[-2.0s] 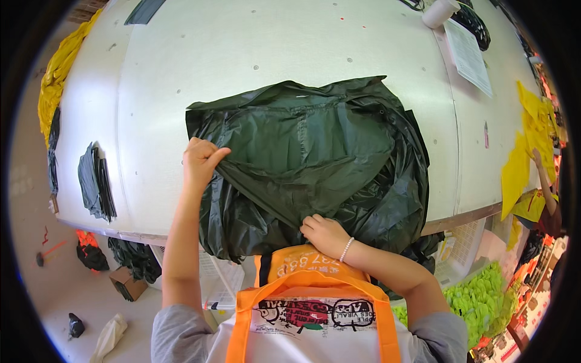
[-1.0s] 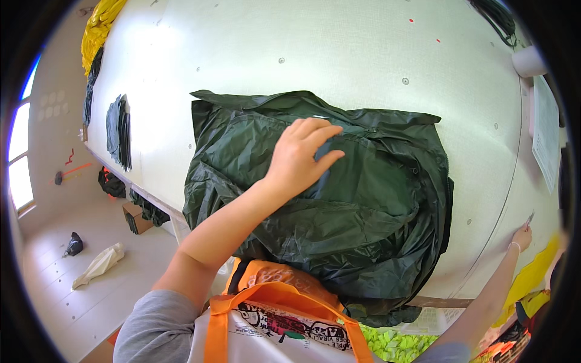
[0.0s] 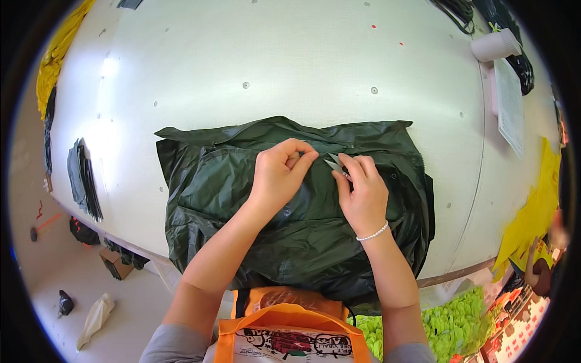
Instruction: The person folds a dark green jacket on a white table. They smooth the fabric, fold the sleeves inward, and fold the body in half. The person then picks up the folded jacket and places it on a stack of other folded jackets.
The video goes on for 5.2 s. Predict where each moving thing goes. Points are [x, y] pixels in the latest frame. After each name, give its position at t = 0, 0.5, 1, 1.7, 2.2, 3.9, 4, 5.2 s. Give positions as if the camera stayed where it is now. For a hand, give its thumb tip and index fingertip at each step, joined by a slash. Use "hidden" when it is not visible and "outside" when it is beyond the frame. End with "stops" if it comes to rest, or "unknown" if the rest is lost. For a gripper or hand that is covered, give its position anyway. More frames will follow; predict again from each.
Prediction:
dark green jacket: [295, 207] [295, 207] [295, 207] [292, 208] [285, 201] [256, 217] [257, 217] [301, 203]
small pink thread snips: [340, 168] [342, 166] [323, 167] [313, 175] [307, 180] [180, 174] [182, 175] [412, 193]
left hand: [310, 155]/[305, 155] [282, 194]/[278, 193] [186, 243]/[182, 253] [284, 176]/[282, 162] [198, 169]/[204, 179] [183, 171]/[184, 167] [184, 172]/[183, 168] [359, 210]/[366, 175]
right hand: [338, 173]/[342, 159] [339, 168]/[343, 158] [316, 162]/[321, 155] [310, 133]/[315, 133] [304, 176]/[306, 177] [203, 169]/[212, 160] [206, 169]/[215, 162] [391, 194]/[391, 187]

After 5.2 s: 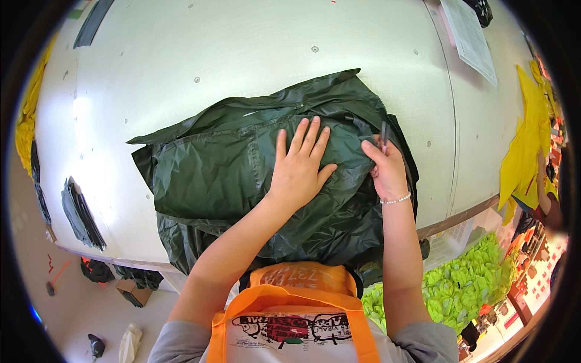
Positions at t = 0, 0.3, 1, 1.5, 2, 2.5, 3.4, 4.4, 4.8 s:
dark green jacket: [281, 177] [282, 179] [278, 183] [270, 173] [270, 173] [266, 175] [264, 182] [262, 183] [256, 184]
small pink thread snips: [383, 138] [389, 143] [450, 126] stops
left hand: [333, 167]/[329, 130] [336, 169]/[331, 129] [157, 135]/[153, 126] [135, 135]/[125, 135] [189, 165]/[172, 153] [179, 175]/[178, 170] [185, 171]/[176, 154] [278, 227]/[274, 223] [268, 230]/[264, 228]
right hand: [363, 144]/[363, 138] [377, 141]/[368, 129] [369, 74]/[375, 64] [396, 50]/[397, 49] [275, 173]/[269, 144] [350, 142]/[355, 126] [297, 175]/[293, 154] [220, 173]/[234, 163] [218, 168]/[224, 164]

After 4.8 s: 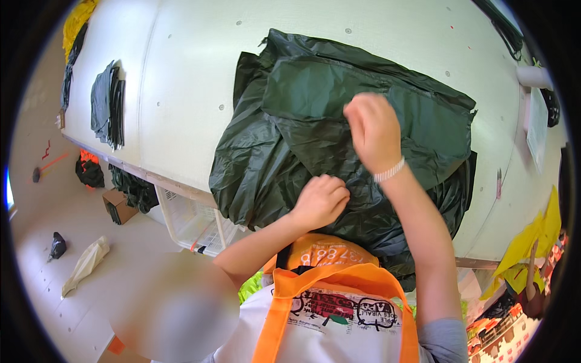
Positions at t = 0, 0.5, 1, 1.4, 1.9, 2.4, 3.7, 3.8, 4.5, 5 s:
dark green jacket: [343, 150] [350, 148] [353, 151] [351, 152] [353, 152] [351, 152] [350, 155] [349, 153] [353, 155] [356, 151]
left hand: [344, 196]/[342, 193] [280, 119]/[253, 101] [359, 125]/[368, 109] [360, 144]/[371, 126] [355, 168]/[370, 152] [351, 143]/[351, 138] [355, 137]/[362, 126] [353, 135]/[360, 122] [359, 101]/[361, 91] [352, 68]/[350, 61]
right hand: [345, 115]/[353, 115] [430, 170]/[453, 166] [385, 152]/[383, 129] [377, 202]/[379, 179] [384, 143]/[390, 142] [363, 165]/[367, 143] [373, 128]/[377, 124] [374, 129]/[378, 122] [372, 111]/[376, 105] [371, 100]/[374, 86]

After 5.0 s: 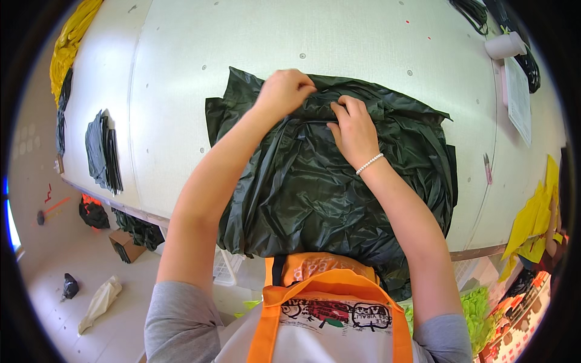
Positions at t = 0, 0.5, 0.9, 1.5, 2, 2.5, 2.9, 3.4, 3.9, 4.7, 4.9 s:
dark green jacket: [331, 171] [331, 169] [329, 167] [330, 170] [335, 167] [337, 167] [342, 176] [346, 169] [337, 169] [330, 167] [325, 167]
small pink thread snips: [488, 169] [488, 169] [488, 169] [488, 169] [488, 169] [488, 169] [488, 169] [488, 169] [486, 155] [298, 84] [293, 85]
left hand: [311, 92]/[309, 86] [304, 76]/[307, 69] [288, 81]/[300, 71] [357, 111]/[361, 89] [388, 114]/[390, 98] [400, 102]/[391, 101] [339, 82]/[331, 88] [262, 99]/[221, 92] [278, 90]/[267, 76] [296, 88]/[294, 87] [289, 87]/[286, 86]
right hand: [333, 120]/[333, 106] [330, 115]/[335, 103] [332, 87]/[341, 91] [363, 96]/[369, 81] [404, 105]/[405, 97] [403, 104]/[407, 102] [419, 104]/[422, 104] [485, 162]/[494, 154] [484, 162]/[486, 153] [313, 97]/[321, 90] [313, 95]/[321, 90]

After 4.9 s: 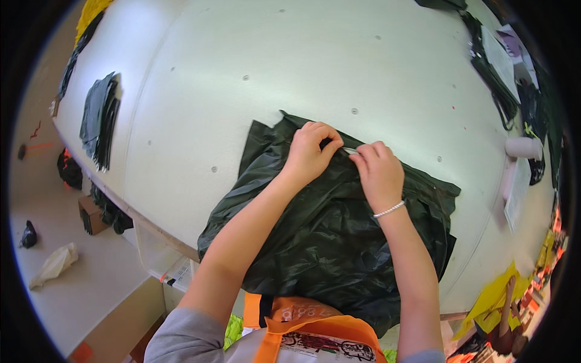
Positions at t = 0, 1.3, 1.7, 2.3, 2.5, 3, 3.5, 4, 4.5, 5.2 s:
dark green jacket: [331, 220] [317, 239] [317, 239] [337, 223] [335, 225] [335, 232] [318, 234] [326, 231] [351, 234] [385, 245]
small pink thread snips: [354, 152] [266, 183] [270, 179] [465, 226] [459, 232] [332, 174] [289, 167] [347, 176] [455, 215] [467, 229]
left hand: [334, 139]/[331, 137] [287, 167]/[290, 160] [279, 163]/[286, 155] [272, 145]/[266, 113] [247, 134]/[223, 112] [271, 144]/[275, 143] [278, 150]/[283, 152] [261, 146]/[259, 134] [424, 191]/[429, 169] [450, 209]/[466, 196]
right hand: [354, 157]/[363, 154] [295, 167]/[309, 155] [291, 167]/[305, 154] [454, 208]/[453, 203] [448, 214]/[449, 208] [326, 171]/[335, 161] [292, 161]/[302, 149] [339, 168]/[351, 158] [440, 212]/[446, 210] [448, 220]/[449, 216]

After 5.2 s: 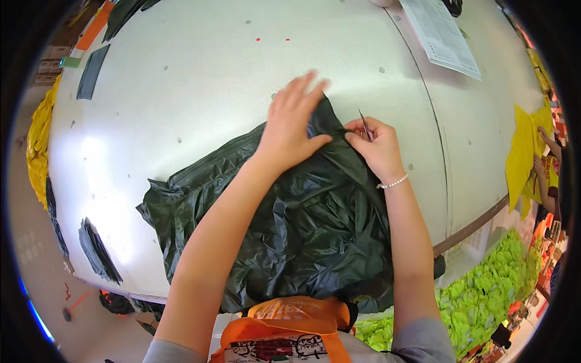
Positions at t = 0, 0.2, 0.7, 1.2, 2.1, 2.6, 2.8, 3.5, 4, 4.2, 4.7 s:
dark green jacket: [281, 218] [282, 218] [284, 230] [278, 230] [287, 216] [259, 257] [251, 293] outside outside outside [198, 233]
small pink thread snips: [366, 128] [372, 132] [352, 154] [338, 155] [431, 123] [455, 138] [455, 138] [455, 138] hidden hidden hidden
left hand: [325, 128]/[325, 98] [325, 133]/[320, 130] [320, 152]/[312, 157] [315, 152]/[307, 158] [285, 198]/[276, 189] [324, 227]/[324, 218] [304, 279]/[303, 259] outside unknown
right hand: [347, 136]/[346, 130] [352, 140]/[350, 127] [350, 159]/[352, 152] [336, 161]/[336, 157] [422, 119]/[426, 118] [338, 250]/[334, 235] [332, 290]/[323, 283] outside/[449, 352] unknown

